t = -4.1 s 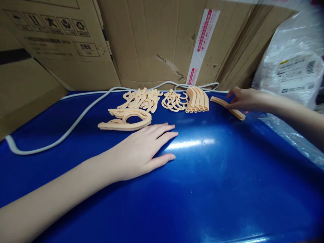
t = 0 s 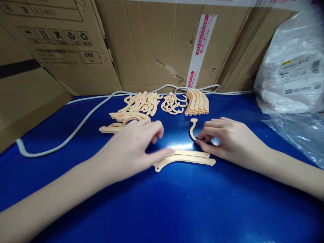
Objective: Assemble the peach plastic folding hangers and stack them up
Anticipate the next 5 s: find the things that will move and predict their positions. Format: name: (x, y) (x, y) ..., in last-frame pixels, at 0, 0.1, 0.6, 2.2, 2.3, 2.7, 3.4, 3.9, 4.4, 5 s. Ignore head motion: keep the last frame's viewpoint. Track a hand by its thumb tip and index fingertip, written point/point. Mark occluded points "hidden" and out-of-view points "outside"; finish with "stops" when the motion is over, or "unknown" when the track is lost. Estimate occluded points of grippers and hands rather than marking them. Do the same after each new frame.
short notched peach hanger piece: hidden hidden hidden (153, 93) (157, 100) (171, 127) (173, 127) (171, 129) (174, 129) (174, 132)
short notched peach hanger piece: hidden hidden hidden (156, 96) (159, 102) (175, 130) (176, 132) (171, 134) (173, 134) (174, 135)
left hand: (172, 148)/(157, 142) (159, 125)/(146, 126) (141, 106)/(128, 107) (149, 99)/(142, 102) unknown
right hand: (200, 140)/(200, 143) (201, 139)/(202, 143) (201, 138)/(202, 141) (206, 135)/(204, 136) (206, 134)/(205, 135) (206, 134)/(205, 134) (199, 135)/(194, 131) (189, 145)/(182, 131) (195, 140)/(186, 126) (203, 128)/(193, 127)

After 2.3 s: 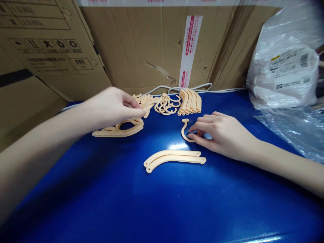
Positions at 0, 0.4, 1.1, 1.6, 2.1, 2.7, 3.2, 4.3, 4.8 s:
long curved peach hanger arm: (175, 159) (175, 159) (175, 159) (175, 159) (175, 159) (176, 159) (178, 157) (183, 157) (184, 157)
long curved peach hanger arm: (172, 153) (172, 153) (172, 153) (172, 153) (172, 153) (172, 153) (174, 153) (179, 155) (180, 157)
peach hanger hook: (183, 132) (183, 132) (180, 133) (178, 134) (180, 133) (183, 135) (183, 136) (185, 118) (183, 121)
short notched peach hanger piece: (145, 102) (159, 129) (161, 129) (159, 131) (161, 131) (162, 133) stops
short notched peach hanger piece: (146, 105) (161, 131) (161, 134) (156, 136) (159, 135) stops
right hand: (191, 134)/(190, 135) (190, 134)/(191, 134) (182, 136)/(180, 132) (173, 146)/(168, 132) (179, 140)/(172, 128) (189, 128)/(180, 128) (188, 128)/(186, 129) (178, 132)/(184, 140) (177, 137)/(182, 143)

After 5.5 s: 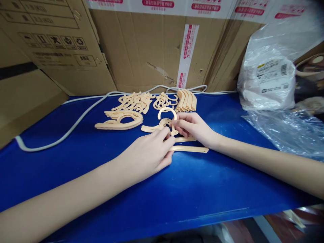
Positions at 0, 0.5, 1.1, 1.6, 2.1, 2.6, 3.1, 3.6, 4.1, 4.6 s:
long curved peach hanger arm: (181, 148) (168, 124) (150, 128) (157, 135) (161, 134) (164, 134) stops
left hand: (170, 149)/(167, 150) (160, 117)/(157, 122) (159, 128)/(146, 139) (157, 138)/(155, 141) (160, 138)/(159, 141) (163, 136)/(162, 137) (159, 137)/(164, 132) (163, 139)/(163, 131) (161, 140)/(163, 131) (158, 139)/(165, 130)
right hand: (172, 122)/(179, 129) (174, 119)/(178, 126) (173, 120)/(175, 125) (172, 121)/(171, 114) (172, 121)/(170, 111) (172, 122)/(170, 112) (171, 123)/(170, 114) (170, 128)/(173, 112) (172, 126)/(170, 108) (172, 127)/(169, 108)

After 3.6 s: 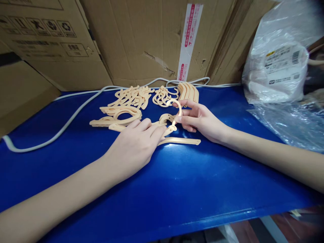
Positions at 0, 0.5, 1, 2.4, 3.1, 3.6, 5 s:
long curved peach hanger arm: (166, 132) (166, 133) (166, 134) (131, 155) (135, 157) (133, 158) (94, 149)
long curved peach hanger arm: (176, 140) (176, 140) (176, 140) (176, 128) (169, 135) (168, 137) (171, 138)
peach hanger hook: (180, 108) (181, 109) (181, 109) (155, 109) (164, 113) (161, 111) (168, 118)
left hand: (164, 138)/(164, 128) (162, 138)/(164, 128) (158, 137)/(166, 126) (158, 125)/(159, 123) (163, 131)/(162, 130) (165, 134)/(160, 134) (159, 134)/(158, 141)
right hand: (173, 124)/(175, 106) (174, 122)/(172, 101) (175, 123)/(170, 101) (170, 135)/(172, 133) (168, 142)/(164, 134) (166, 143)/(165, 136) (165, 143)/(173, 142)

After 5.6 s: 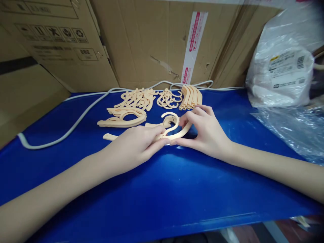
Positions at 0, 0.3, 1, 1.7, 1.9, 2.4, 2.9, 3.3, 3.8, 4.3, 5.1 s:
long curved peach hanger arm: (111, 138) (112, 136) (111, 135) (160, 143) (171, 147) (176, 147) (186, 141) (192, 136) (190, 135) (186, 136) (182, 135)
long curved peach hanger arm: (185, 130) (184, 125) (175, 115) (176, 116) (178, 114) (183, 112) (187, 114) (191, 113) (190, 116) (182, 117) (194, 108)
peach hanger hook: (177, 120) (175, 120) (166, 111) (167, 115) (170, 116) (178, 117) (186, 121) (190, 119) (188, 121) (188, 120) (188, 117)
left hand: (169, 139)/(159, 145) (168, 136)/(163, 138) (168, 137)/(164, 131) (172, 144)/(163, 142) (174, 150)/(162, 150) (172, 150)/(166, 150) (171, 143)/(172, 127) (171, 143)/(168, 130) (164, 138)/(162, 127) (163, 136)/(158, 133) (166, 124)/(154, 131)
right hand: (169, 143)/(181, 129) (169, 139)/(176, 120) (173, 135)/(170, 127) (173, 134)/(174, 132) (176, 127)/(180, 131) (191, 125)/(183, 121) (190, 120)/(184, 113) (195, 117)/(187, 112) (193, 120)/(185, 117) (183, 132)/(185, 130) (182, 140)/(178, 132)

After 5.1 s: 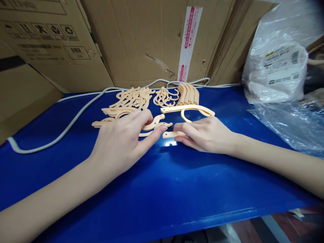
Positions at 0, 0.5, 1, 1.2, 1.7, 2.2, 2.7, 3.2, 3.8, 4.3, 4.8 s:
long curved peach hanger arm: (177, 134) (174, 135) (172, 136) (171, 137) (171, 137) (171, 138) (172, 137) (173, 136) (182, 136) (182, 138) (182, 151)
long curved peach hanger arm: (188, 107) (187, 105) (186, 108) (185, 109) (181, 115) (181, 114) (181, 113) (182, 112) (179, 106) (177, 110) (178, 106)
peach hanger hook: (183, 116) (183, 116) (181, 118) (180, 118) (178, 122) (178, 122) (178, 121) (178, 120) (180, 112) (175, 117) (172, 112)
short notched peach hanger piece: (154, 122) (162, 132) (158, 137) (158, 137) (159, 138) (156, 141) (156, 141) (157, 142) (156, 142) (156, 145) (161, 163)
left hand: (160, 124)/(148, 131) (162, 133)/(154, 146) (162, 138)/(153, 141) (163, 139)/(152, 141) (156, 137)/(144, 144) (161, 141)/(149, 144) (161, 140)/(148, 145) (165, 144)/(149, 148) (167, 141)/(147, 146) (169, 150)/(149, 148) (155, 162)/(158, 165)
right hand: (177, 139)/(174, 131) (176, 139)/(169, 131) (174, 140)/(168, 132) (174, 141)/(166, 132) (173, 141)/(168, 137) (173, 142)/(167, 137) (174, 141)/(167, 136) (176, 139)/(169, 135) (182, 123)/(179, 120) (185, 109)/(180, 117) (183, 113)/(177, 115)

